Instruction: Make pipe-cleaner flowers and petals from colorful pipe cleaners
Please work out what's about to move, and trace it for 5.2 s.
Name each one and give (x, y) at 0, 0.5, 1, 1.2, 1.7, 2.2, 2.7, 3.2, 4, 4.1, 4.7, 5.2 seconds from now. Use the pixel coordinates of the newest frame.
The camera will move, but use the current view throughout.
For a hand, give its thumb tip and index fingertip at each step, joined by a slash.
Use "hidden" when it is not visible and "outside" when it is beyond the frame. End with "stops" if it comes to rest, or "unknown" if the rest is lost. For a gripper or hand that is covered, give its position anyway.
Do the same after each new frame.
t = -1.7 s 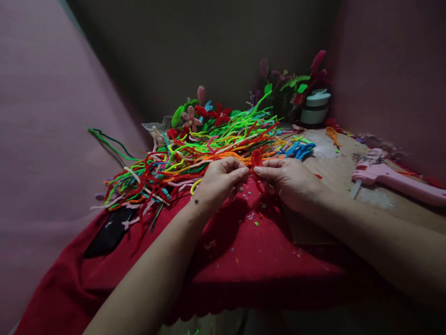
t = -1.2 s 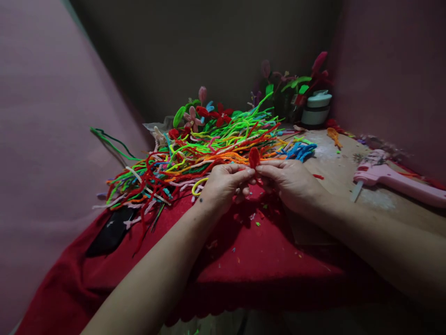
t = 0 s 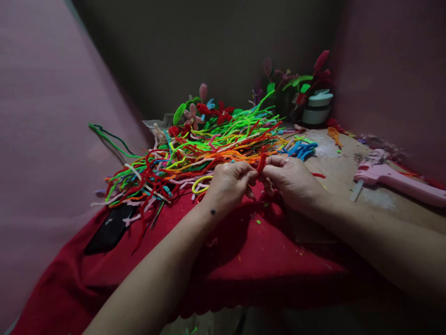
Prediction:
red pipe-cleaner petal: (261, 165) (255, 167) (252, 164) (253, 165) (253, 173) (254, 175) (256, 174) (248, 176) (252, 189) (253, 189) (246, 168) (253, 160)
left hand: (258, 173)/(259, 182) (258, 171)/(256, 177) (260, 172)/(255, 172) (260, 168)/(258, 172) (259, 167)/(255, 172) (258, 168)/(257, 170) (259, 167)/(257, 176) (254, 162)/(248, 173) (252, 174)/(247, 181) (253, 174)/(248, 180) (238, 154)/(238, 165) (245, 168)/(243, 178)
right hand: (262, 175)/(264, 176) (261, 178)/(262, 181) (255, 175)/(261, 181) (254, 175)/(258, 181) (250, 182)/(261, 192) (249, 183)/(258, 192) (247, 184)/(257, 195) (243, 187)/(257, 198) (243, 187)/(259, 197) (243, 188)/(258, 197) (244, 178)/(258, 186) (245, 166)/(251, 172)

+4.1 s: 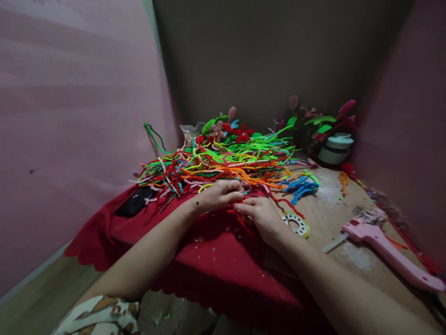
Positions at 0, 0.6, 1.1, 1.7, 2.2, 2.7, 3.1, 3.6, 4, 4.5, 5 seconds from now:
red pipe-cleaner petal: (242, 208) (241, 190) (249, 185) (250, 188) (247, 188) (247, 189) (245, 192) stops
left hand: (246, 196)/(242, 200) (239, 176)/(237, 185) (240, 190)/(237, 197) (253, 210)/(247, 209) (242, 190)/(239, 195) (239, 191)/(240, 194) (241, 196)/(242, 197) (241, 195)/(242, 196) (242, 195)/(243, 196) (242, 196)/(246, 197) (243, 197)/(246, 195)
right hand: (234, 205)/(244, 216) (237, 198)/(246, 207) (241, 188)/(246, 194) (241, 191)/(244, 195) (246, 188)/(246, 199) (243, 195)/(248, 203) (242, 198)/(246, 205) (242, 199)/(245, 204) stops

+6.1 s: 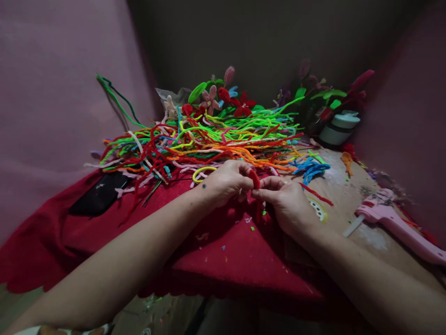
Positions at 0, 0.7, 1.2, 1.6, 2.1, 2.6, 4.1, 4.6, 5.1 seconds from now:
red pipe-cleaner petal: (256, 181) (258, 179) (258, 177) (259, 178) (259, 182) (257, 183) (268, 173) stops
left hand: (252, 190)/(261, 186) (257, 187)/(259, 183) (259, 178)/(254, 182) (258, 180)/(252, 184) (259, 176)/(260, 181) (256, 176)/(253, 183) (260, 183)/(261, 176) (259, 177)/(261, 179) (259, 185)/(257, 191)
right hand: (251, 191)/(256, 191) (252, 192)/(254, 186) (254, 189)/(254, 184) (252, 188)/(253, 181) (250, 188)/(249, 192) (252, 189)/(249, 194) (259, 178)/(263, 182) (261, 176)/(267, 184) (261, 178)/(271, 189)

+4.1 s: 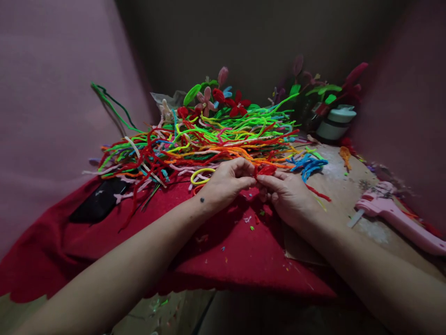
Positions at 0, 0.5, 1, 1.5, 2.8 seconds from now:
red pipe-cleaner petal: (265, 172) (268, 168) (268, 171) (269, 170) (260, 182)
left hand: (257, 182)/(258, 175) (256, 176)/(257, 178) (256, 185)/(254, 190) (250, 161)/(253, 180) (260, 183)/(259, 192)
right hand: (256, 177)/(261, 181) (258, 175)/(264, 183) (258, 177)/(268, 187) (261, 174)/(262, 180) (260, 174)/(254, 167)

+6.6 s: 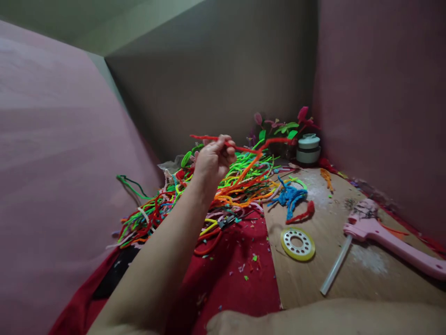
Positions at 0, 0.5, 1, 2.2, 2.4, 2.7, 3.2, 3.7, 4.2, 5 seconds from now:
long red pipe cleaner: (245, 150) (223, 186) (226, 200) (218, 196) (218, 197) (214, 199) (215, 198) (210, 205) (207, 208) (213, 207)
left hand: (228, 141)/(231, 141) (207, 166)/(211, 168) (213, 197)/(221, 199) (203, 198)/(206, 199) (197, 198)/(199, 197) (194, 198)/(194, 197) (192, 197)/(193, 194) (185, 197)/(185, 194) (179, 200)/(174, 196) (217, 212)/(219, 198)

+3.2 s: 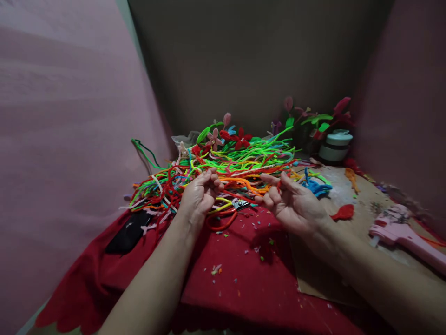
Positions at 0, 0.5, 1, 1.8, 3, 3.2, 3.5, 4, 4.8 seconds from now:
long red pipe cleaner: (246, 174) (238, 180) (234, 184) (243, 182) (257, 190) (257, 192) (253, 192) (249, 196) (244, 194)
left hand: (212, 172)/(214, 169) (203, 171)/(204, 168) (196, 174)/(193, 168) (242, 190)/(244, 177) (255, 188)/(257, 190) (256, 189)/(257, 192) (255, 190)/(256, 190) (258, 193)/(259, 193) (248, 184)/(251, 189)
right hand: (280, 174)/(265, 175) (275, 179)/(264, 181) (269, 183)/(273, 191) (274, 179)/(273, 182) (263, 189)/(262, 182) (265, 188)/(264, 179) (260, 195)/(255, 187) (253, 204)/(253, 198) (251, 210)/(260, 212)

